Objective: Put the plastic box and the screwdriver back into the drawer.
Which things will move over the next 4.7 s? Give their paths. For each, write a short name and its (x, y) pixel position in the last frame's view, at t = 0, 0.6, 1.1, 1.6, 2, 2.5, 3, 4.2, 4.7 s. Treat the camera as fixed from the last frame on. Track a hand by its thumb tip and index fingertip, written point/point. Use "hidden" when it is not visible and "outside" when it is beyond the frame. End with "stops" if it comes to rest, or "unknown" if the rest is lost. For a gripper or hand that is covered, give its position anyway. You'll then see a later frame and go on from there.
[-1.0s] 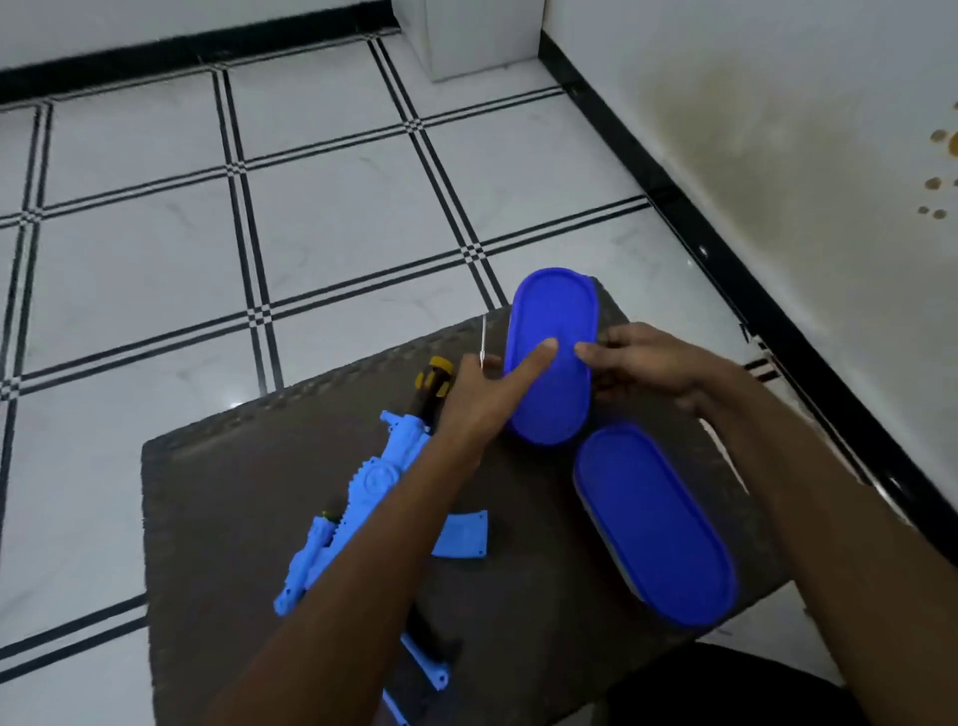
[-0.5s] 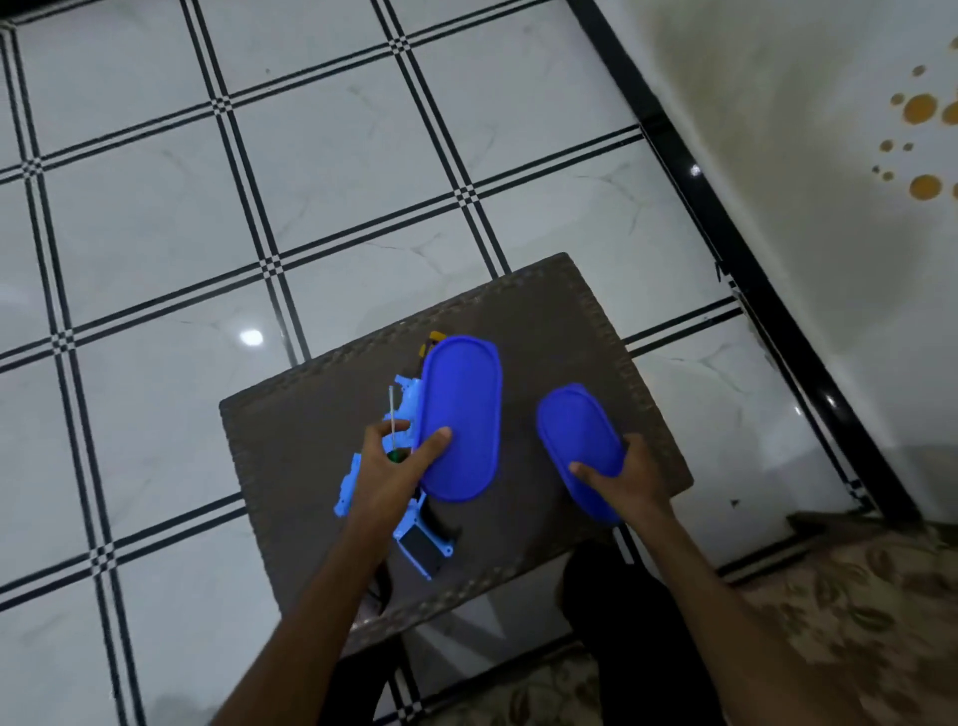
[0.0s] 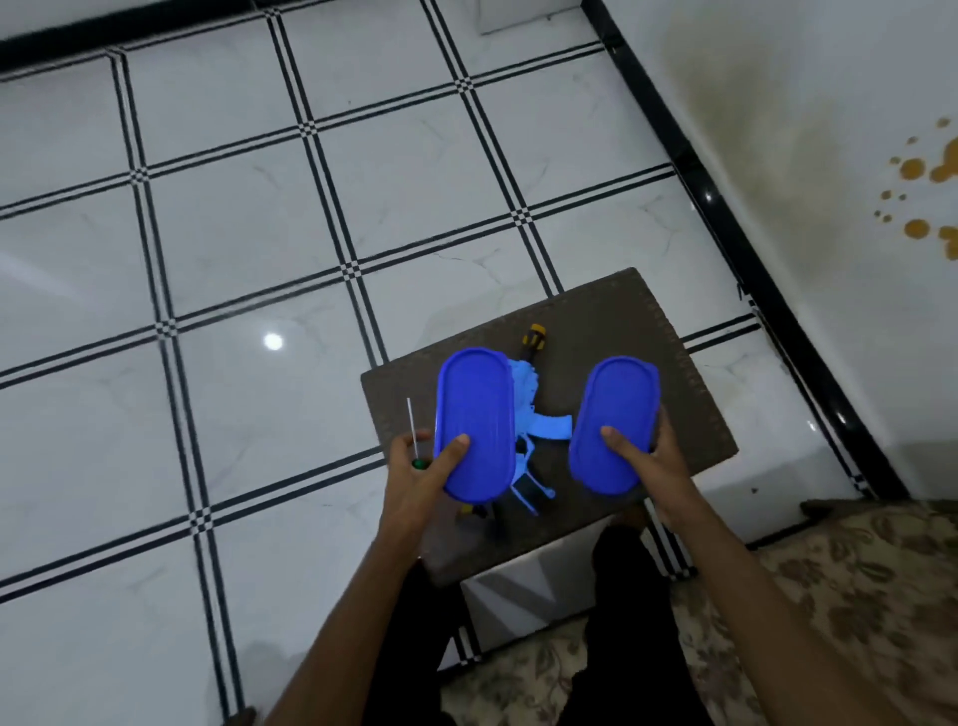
blue-lidded oval plastic box: (476, 424) (179, 410) outside outside outside outside outside outside outside
blue-lidded oval plastic box: (614, 424) (426, 377) (73, 213) outside outside outside outside outside outside
green-handled screwdriver: (416, 451) (97, 455) outside outside outside outside outside outside outside
left hand: (465, 440)/(439, 439) (147, 428)/(164, 422) outside outside outside outside outside outside outside
right hand: (603, 433)/(637, 398) (417, 383)/(465, 318) (40, 206)/(159, 169) outside outside outside outside outside outside

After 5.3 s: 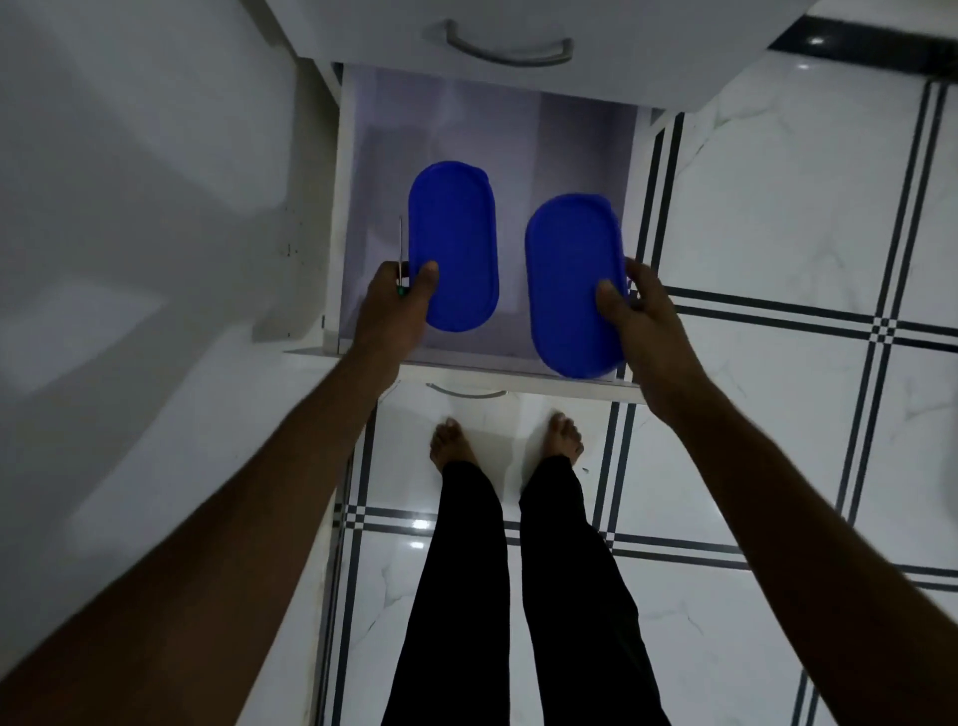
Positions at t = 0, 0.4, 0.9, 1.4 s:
blue-lidded oval plastic box: (575, 284) (551, 251) (565, 256) (565, 256)
green-handled screwdriver: (401, 272) (424, 277) (402, 231) (398, 247)
left hand: (429, 256)/(420, 270) (441, 270)/(438, 277) (419, 279)/(400, 241) (393, 272)/(390, 222)
right hand: (604, 283)/(609, 262) (580, 264)/(584, 231) (558, 313)/(556, 275) (488, 402)/(489, 388)

